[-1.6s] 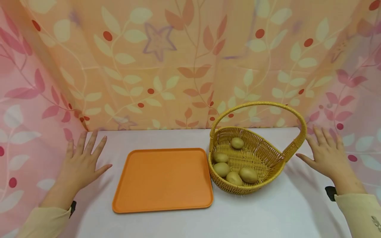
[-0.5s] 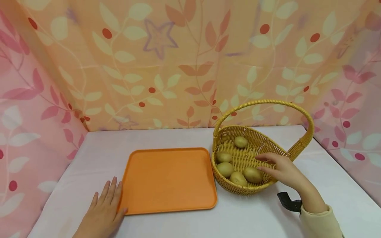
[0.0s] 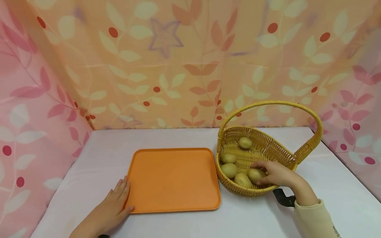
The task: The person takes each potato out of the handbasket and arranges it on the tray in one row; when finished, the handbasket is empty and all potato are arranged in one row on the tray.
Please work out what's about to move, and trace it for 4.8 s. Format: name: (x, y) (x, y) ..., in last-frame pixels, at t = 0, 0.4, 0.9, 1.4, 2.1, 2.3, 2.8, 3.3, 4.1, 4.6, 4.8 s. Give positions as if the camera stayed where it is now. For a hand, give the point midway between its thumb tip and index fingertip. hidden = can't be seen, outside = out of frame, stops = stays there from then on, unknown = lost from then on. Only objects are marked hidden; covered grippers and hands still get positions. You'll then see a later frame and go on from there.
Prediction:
yellow-brown potato: (257, 176) (256, 170) (254, 156) (236, 157) (182, 160) (172, 160) (150, 159) (142, 160) (136, 169) stops
right hand: (252, 177) (253, 171) (254, 157) (236, 157) (179, 160) (169, 158) (146, 157) (140, 158) (137, 164) (145, 164) (152, 167)

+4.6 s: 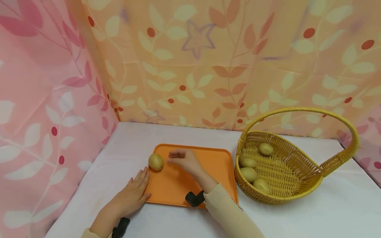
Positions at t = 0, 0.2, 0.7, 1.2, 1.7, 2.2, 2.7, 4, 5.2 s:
yellow-brown potato: (261, 186) (261, 186) (261, 186) (261, 186) (261, 186) (261, 186) (261, 184) (266, 172) (240, 165)
right hand: (167, 158) (173, 161) (206, 166) (254, 170) (262, 177) (260, 183) (259, 186) (266, 170) (240, 164)

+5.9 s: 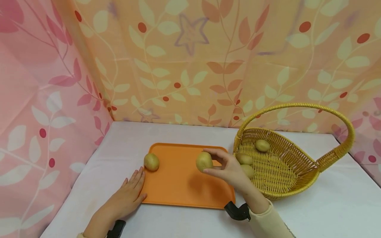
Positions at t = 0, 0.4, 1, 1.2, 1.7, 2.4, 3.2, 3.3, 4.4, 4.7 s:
yellow-brown potato: (204, 162) (184, 158) (171, 163) (168, 163) stops
right hand: (203, 162) (181, 157) (168, 162) (165, 161) (163, 160) (165, 161) (166, 160) (168, 159) (201, 156) (217, 157)

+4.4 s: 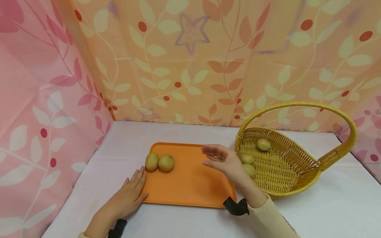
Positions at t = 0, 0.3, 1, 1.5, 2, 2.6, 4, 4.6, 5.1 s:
right hand: (202, 156) (218, 156) (246, 156) (254, 158) (253, 162) (252, 168) (246, 174) (247, 173) (248, 168)

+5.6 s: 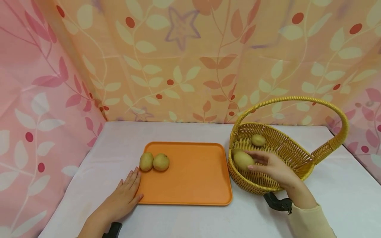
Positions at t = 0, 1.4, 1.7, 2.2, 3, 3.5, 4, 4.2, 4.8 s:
yellow-brown potato: (243, 160) (206, 162) (196, 163) (185, 166) (181, 164) stops
right hand: (245, 160) (205, 162) (196, 162) (184, 165) (182, 164) (181, 163) (183, 160) (183, 158) (203, 150)

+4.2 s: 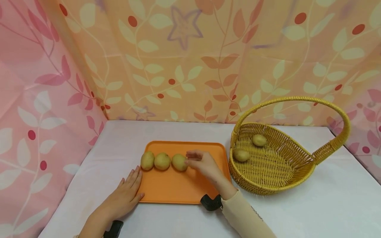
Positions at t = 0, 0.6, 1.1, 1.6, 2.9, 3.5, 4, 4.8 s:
yellow-brown potato: (241, 155) (241, 155) (241, 155) (241, 155) (241, 154) (241, 155) (242, 148) (250, 143)
right hand: (185, 158) (205, 150) (234, 143) (250, 135) (241, 151) (240, 155) (242, 148) (252, 143)

